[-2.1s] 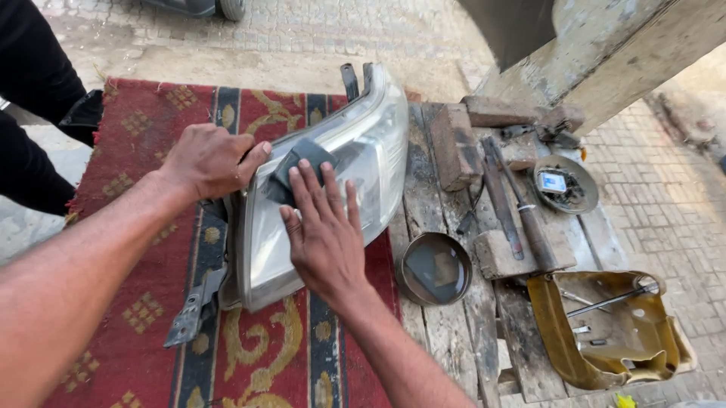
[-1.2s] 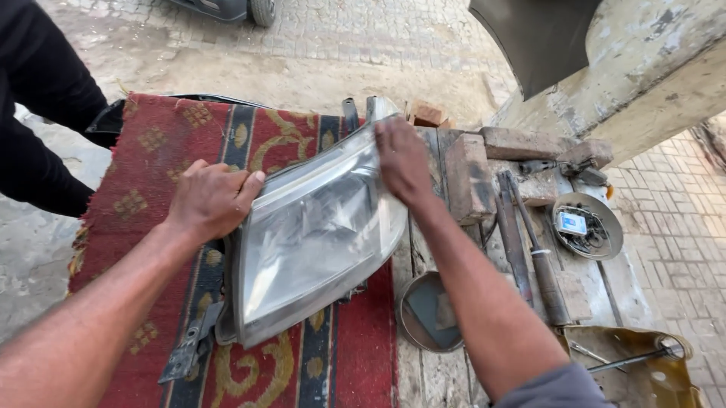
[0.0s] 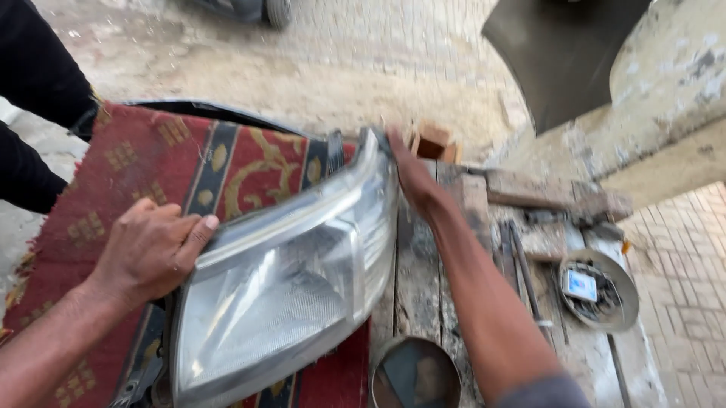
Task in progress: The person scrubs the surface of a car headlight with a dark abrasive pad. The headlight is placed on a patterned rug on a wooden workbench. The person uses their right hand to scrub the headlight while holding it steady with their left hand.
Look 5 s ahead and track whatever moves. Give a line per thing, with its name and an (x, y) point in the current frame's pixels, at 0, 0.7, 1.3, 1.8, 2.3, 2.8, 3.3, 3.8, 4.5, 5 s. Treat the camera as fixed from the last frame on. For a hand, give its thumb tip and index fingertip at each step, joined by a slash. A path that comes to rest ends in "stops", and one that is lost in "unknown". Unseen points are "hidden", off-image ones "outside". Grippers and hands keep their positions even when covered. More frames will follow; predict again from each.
clear car headlight: (284, 283) (286, 279) (262, 297) (260, 294) (257, 286) (251, 280) (257, 278) (253, 278) (255, 277) (253, 270)
dark abrasive pad: (385, 142) hidden hidden (367, 283) (386, 240) (371, 264) (381, 259) (332, 340) (342, 333) (372, 284)
left hand: (212, 221)/(187, 247) (213, 220)/(190, 245) (229, 210)/(208, 231) (322, 201)/(300, 210) (322, 189)/(304, 196) (320, 181)/(294, 196) (326, 182)/(293, 203) (327, 184)/(295, 190) (328, 184)/(292, 187) (323, 177)/(293, 195)
right hand: (391, 126)/(381, 136) (406, 207)/(396, 196) (386, 245)/(395, 241) (329, 295)/(374, 260) (354, 240)/(398, 214) (336, 292)/(376, 239) (366, 247)/(399, 228) (248, 406)/(335, 330) (264, 395)/(347, 320) (321, 299)/(387, 265)

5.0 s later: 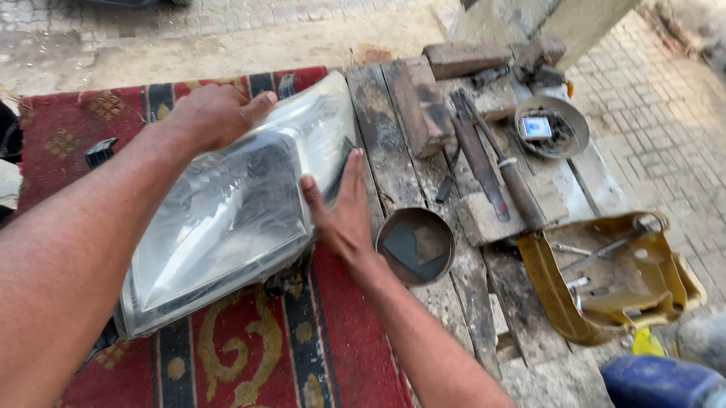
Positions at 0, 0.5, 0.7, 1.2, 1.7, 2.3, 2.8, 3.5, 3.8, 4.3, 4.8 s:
clear car headlight: (238, 206) (241, 209) (244, 203) (239, 211) (242, 209) (239, 210) (249, 213) (255, 213) (254, 215) (259, 221) (259, 214)
dark abrasive pad: (345, 164) (328, 225) (349, 162) (323, 219) (354, 138) (329, 170) (327, 124) (323, 71) (333, 67) (339, 92) (315, 149)
left hand: (270, 93)/(249, 127) (267, 88)/(249, 126) (273, 92)/(249, 124) (273, 94)/(247, 123) (271, 92)/(246, 132) (269, 90)/(240, 127) (273, 97)/(261, 125) (280, 111)/(262, 128) (286, 120)/(263, 130) (286, 120)/(266, 127) (282, 107)/(263, 146)
right hand: (300, 180)/(356, 152) (253, 298)/(318, 221) (310, 169)/(362, 147) (257, 295)/(317, 217) (332, 126)/(359, 122) (289, 231)/(334, 165) (345, 66)/(346, 77) (319, 58)/(326, 72) (322, 53)/(333, 69) (307, 94)/(328, 86) (293, 197)/(300, 148)

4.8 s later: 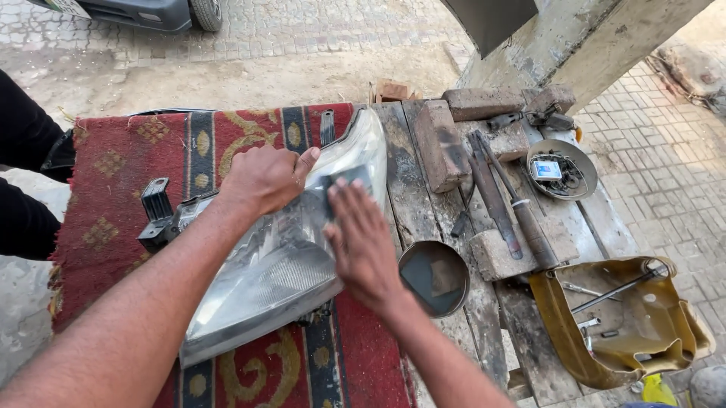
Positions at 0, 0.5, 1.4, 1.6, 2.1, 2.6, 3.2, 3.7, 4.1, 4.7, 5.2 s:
dark abrasive pad: (346, 189) (370, 165) (353, 247) (373, 194) (365, 212) (374, 139) (332, 185) (357, 152) (316, 183) (362, 152) (305, 195)
left hand: (316, 148)/(293, 180) (320, 145)/(287, 187) (308, 129)/(278, 162) (309, 129)/(280, 166) (309, 138)/(277, 180) (318, 144)/(286, 186) (281, 170)/(277, 174) (268, 173)/(268, 166) (269, 174)/(266, 168) (270, 169)/(266, 164) (270, 179)/(266, 166)
right hand: (323, 232)/(331, 186) (353, 192)/(372, 157) (294, 304)/(343, 244) (364, 181)/(383, 170) (339, 210)/(376, 191) (361, 133)/(378, 129) (306, 226)/(313, 187) (340, 167)/(344, 145) (295, 217)/(290, 183) (334, 180)/(359, 144) (271, 247)/(279, 194)

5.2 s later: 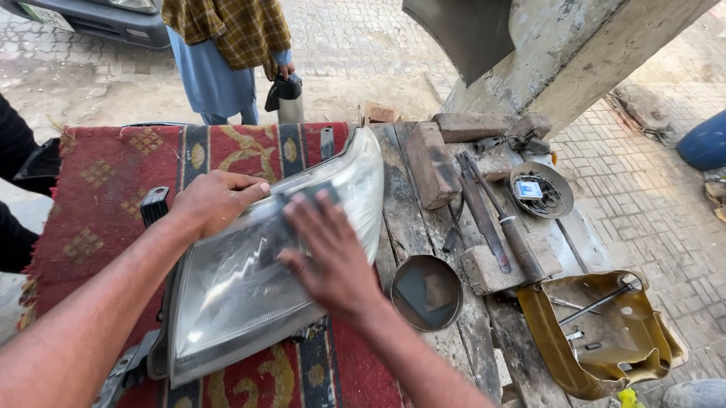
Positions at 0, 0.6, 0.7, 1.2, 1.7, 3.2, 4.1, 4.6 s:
dark abrasive pad: (309, 206) (296, 227) (338, 197) (346, 171) (355, 158) (358, 171) (307, 228) (330, 186)
right hand: (273, 257)/(283, 204) (269, 282)/(270, 232) (323, 223)/(320, 197) (333, 196)/(332, 169) (351, 167)/(346, 153) (339, 184)/(355, 165) (272, 287)/(283, 230) (296, 216)/(304, 179)

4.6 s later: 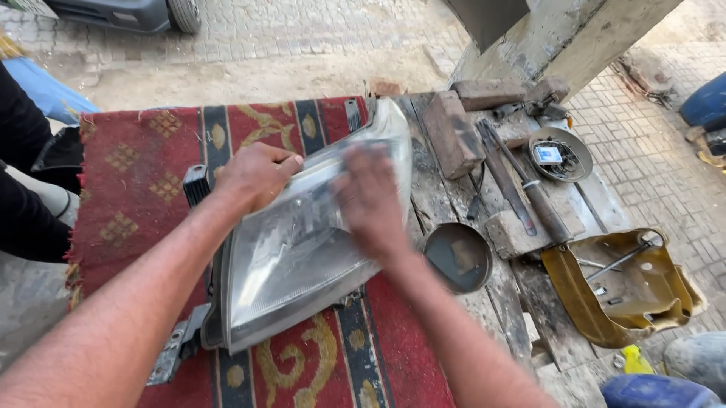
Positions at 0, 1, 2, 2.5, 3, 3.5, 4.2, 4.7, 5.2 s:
dark abrasive pad: (365, 156) (387, 170) (394, 210) (403, 177) (392, 171) (379, 134) (376, 142) (384, 121) (381, 95)
left hand: (302, 157)/(303, 156) (298, 158)/(296, 155) (295, 157)/(294, 159) (293, 161)/(293, 161) (298, 159)/(286, 164) (291, 158)/(290, 156) (291, 167)/(287, 163) stops
right hand: (334, 188)/(339, 151) (368, 199)/(385, 162) (371, 232)/(398, 194) (369, 194)/(406, 166) (366, 204)/(396, 167) (351, 171)/(345, 144) (373, 161)/(366, 139) (398, 114)/(375, 118) (396, 91)/(380, 89)

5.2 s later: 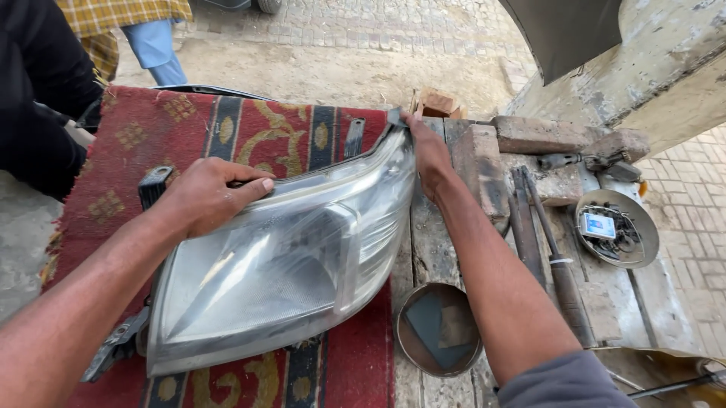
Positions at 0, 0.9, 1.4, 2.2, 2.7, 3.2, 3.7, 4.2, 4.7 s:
dark abrasive pad: (397, 117) (358, 261) (374, 251) (326, 290) (318, 310) (357, 211) (295, 211) (268, 211) (308, 202)
left hand: (271, 184)/(273, 176) (279, 178)/(283, 171) (279, 173)/(283, 167) (281, 175)/(283, 172) (280, 173)/(276, 176) (274, 167)/(276, 181) (261, 135)/(278, 177) (252, 136)/(276, 183) (221, 126)/(273, 179)
right hand: (413, 116)/(399, 109) (314, 285)/(374, 245) (328, 267)/(387, 238) (267, 321)/(330, 280) (252, 346)/(327, 316) (279, 238)/(357, 193) (251, 250)/(267, 199) (226, 243)/(245, 187) (277, 237)/(280, 203)

